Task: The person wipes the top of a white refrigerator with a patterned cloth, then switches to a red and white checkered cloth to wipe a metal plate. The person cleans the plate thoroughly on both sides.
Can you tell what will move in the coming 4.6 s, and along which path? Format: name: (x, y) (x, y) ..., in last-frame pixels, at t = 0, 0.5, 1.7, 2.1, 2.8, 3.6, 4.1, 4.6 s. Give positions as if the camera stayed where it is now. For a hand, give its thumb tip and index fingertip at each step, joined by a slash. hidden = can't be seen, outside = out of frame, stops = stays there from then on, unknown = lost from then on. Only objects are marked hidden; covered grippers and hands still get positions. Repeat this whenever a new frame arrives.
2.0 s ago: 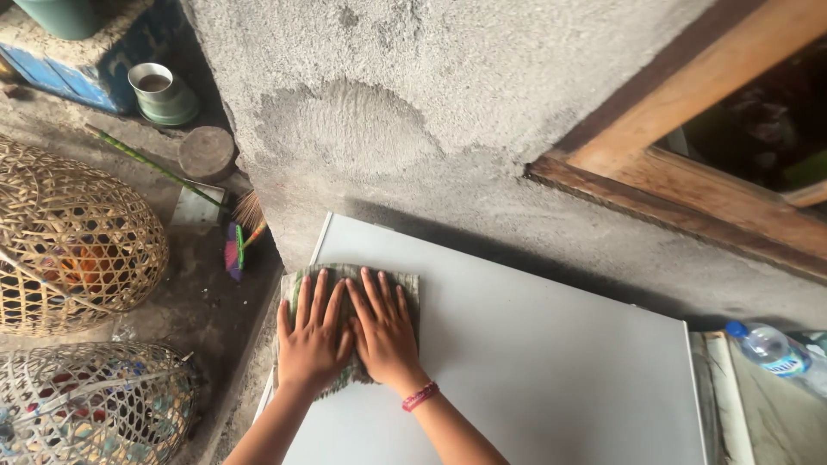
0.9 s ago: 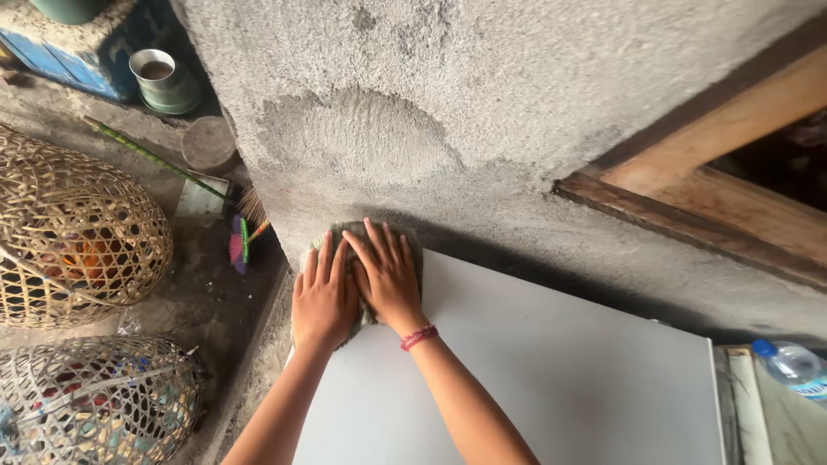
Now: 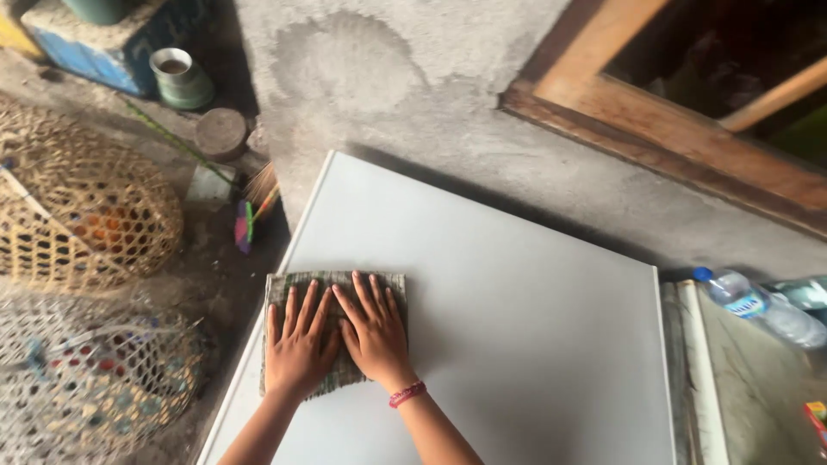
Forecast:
grey-green patterned cloth: (335, 331) (398, 342) (408, 232) (406, 273) (434, 372) (483, 316) (486, 254) (515, 281)
left hand: (337, 335)/(326, 291) (401, 345)/(397, 303) (410, 237)/(409, 205) (402, 279)/(404, 243) (431, 371)/(435, 331) (479, 319)/(478, 281) (481, 264)/(479, 229) (510, 289)/(514, 256)
right hand: (343, 322)/(334, 285) (410, 335)/(410, 300) (419, 222)/(416, 194) (416, 265)/(415, 234) (451, 370)/(456, 336) (497, 306)/(497, 275) (500, 244)/(497, 217) (533, 275)/(534, 247)

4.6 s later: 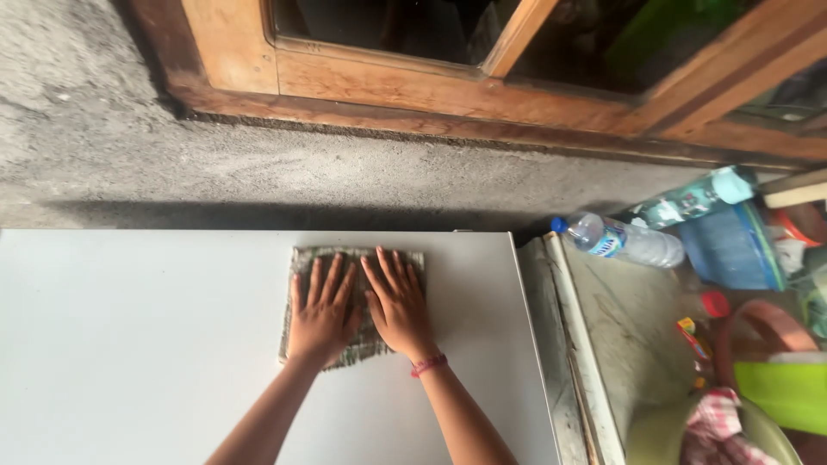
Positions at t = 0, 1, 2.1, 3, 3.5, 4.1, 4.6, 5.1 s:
grey-green patterned cloth: (353, 304) outside (396, 462) (429, 278) (490, 275) (457, 382) outside outside
left hand: (358, 311)/(353, 267) outside/(166, 433) outside/(383, 419) (423, 295)/(417, 250) (483, 288)/(485, 248) (449, 394)/(460, 351) outside/(220, 435) outside
right hand: (368, 293)/(360, 258) outside/(152, 425) (404, 457)/(399, 415) (440, 268)/(429, 238) (503, 270)/(502, 240) (463, 379)/(471, 344) outside/(216, 428) outside

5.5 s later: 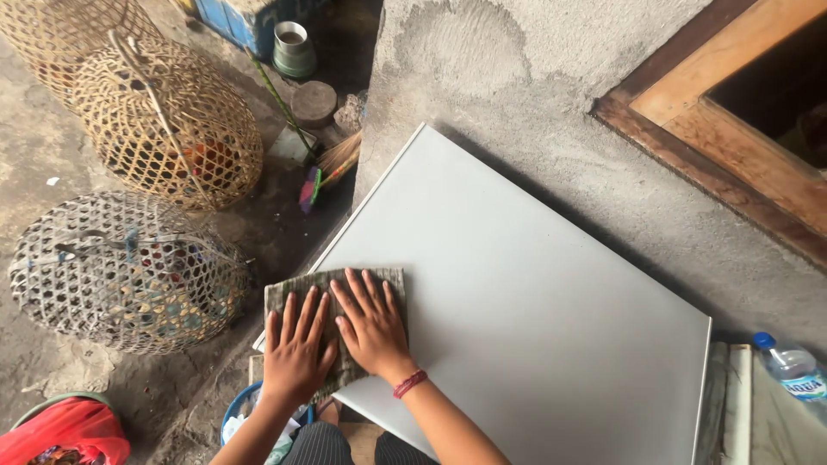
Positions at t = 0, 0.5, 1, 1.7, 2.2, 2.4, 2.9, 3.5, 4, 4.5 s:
grey-green patterned cloth: (335, 329) (383, 255) (398, 212) (362, 307) (438, 398) (461, 422) (412, 396) (323, 317) (325, 325) (324, 343)
left hand: (337, 342)/(322, 296) (381, 271)/(385, 226) (394, 223)/(401, 187) (359, 320)/(357, 272) (435, 402)/(432, 355) (462, 419)/(464, 378) (399, 396)/(404, 355) (316, 322)/(324, 280) (316, 331)/(328, 287) (307, 355)/(320, 308)
right hand: (338, 318)/(332, 281) (390, 244)/(392, 212) (403, 202)/(408, 174) (367, 296)/(365, 262) (448, 393)/(451, 356) (467, 422)/(485, 385) (404, 393)/(411, 353) (317, 317)/(323, 279) (318, 325)/(329, 286) (313, 359)/(318, 316)

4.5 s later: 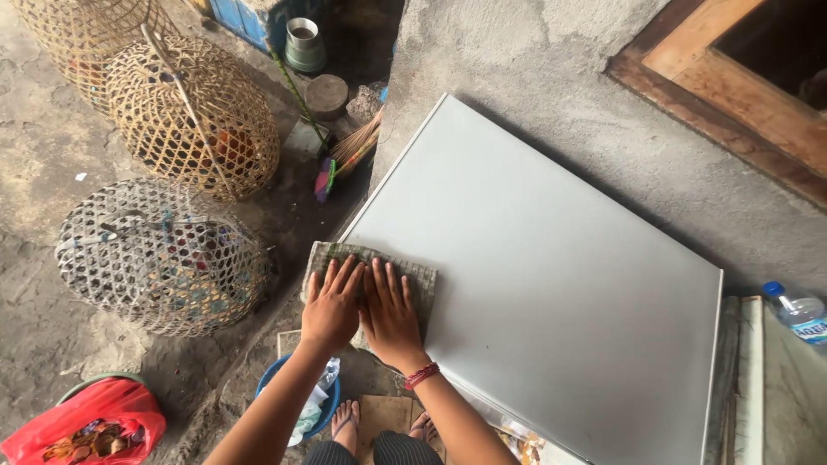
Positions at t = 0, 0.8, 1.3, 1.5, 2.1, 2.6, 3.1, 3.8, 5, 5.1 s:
grey-green patterned cloth: (368, 297) (391, 301) (435, 366) (421, 359) (366, 328) (469, 411) (470, 381) (513, 429) outside outside
left hand: (352, 310)/(362, 266) (384, 310)/(400, 266) (435, 378)/(452, 340) (418, 371)/(433, 331) (352, 348)/(360, 308) (449, 436)/(461, 392) (452, 393)/(475, 351) (499, 432)/(515, 387) outside outside/(671, 463)
right hand: (359, 310)/(364, 269) (396, 319)/(404, 278) (433, 381)/(456, 351) (415, 373)/(438, 340) (356, 359)/(367, 321) (458, 444)/(478, 409) (468, 382)/(486, 349) (518, 435)/(538, 403) outside outside

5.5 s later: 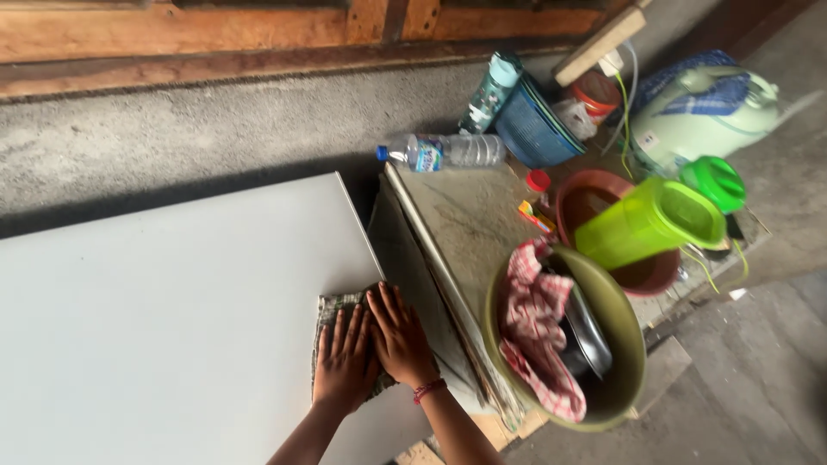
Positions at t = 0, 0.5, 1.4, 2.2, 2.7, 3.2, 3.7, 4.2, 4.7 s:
grey-green patterned cloth: (362, 344) (342, 293) (334, 439) outside outside outside outside outside (347, 412)
left hand: (378, 357)/(365, 315) (360, 296)/(341, 266) outside/(316, 427) outside outside outside outside outside (345, 453)/(333, 401)
right hand: (374, 328)/(371, 293) (352, 274)/(341, 243) (323, 448)/(320, 406) outside outside outside outside/(27, 459) outside/(337, 452) outside/(442, 419)

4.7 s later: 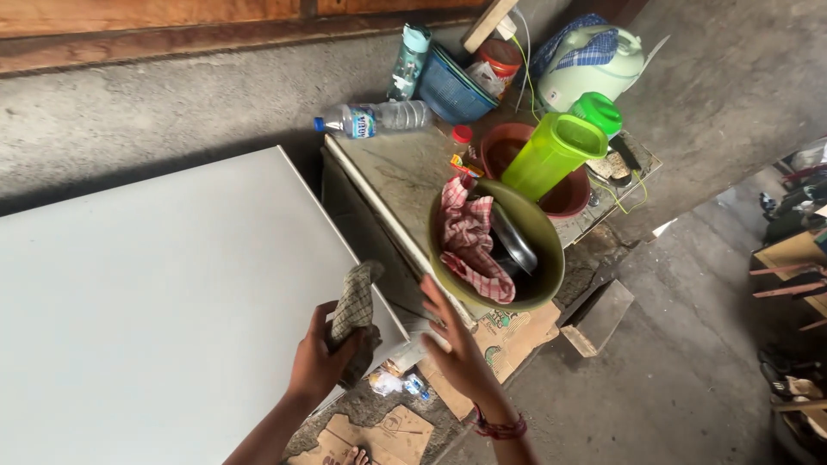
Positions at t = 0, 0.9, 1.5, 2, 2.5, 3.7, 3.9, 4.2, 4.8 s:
grey-green patterned cloth: (353, 323) (432, 165) (421, 171) stops
red and white checkered cloth: (470, 239) (470, 239) (470, 239) (470, 239) (473, 234) (533, 220) (505, 231) (458, 232) (353, 327)
left hand: (359, 338)/(340, 305) (364, 226)/(362, 209) (402, 197)/(410, 176) (414, 202)/(406, 180) (450, 227)/(454, 207) (478, 227)/(471, 208) (471, 217)/(475, 199) (412, 243)/(408, 218) (271, 377)/(238, 345)
right hand: (416, 333)/(429, 277) (420, 167)/(429, 134) (414, 172)/(390, 163) (407, 222)/(392, 215) (491, 204)/(499, 201) (612, 156)/(590, 157) (559, 198)/(549, 170) (572, 183)/(531, 163) (425, 264)/(393, 275)

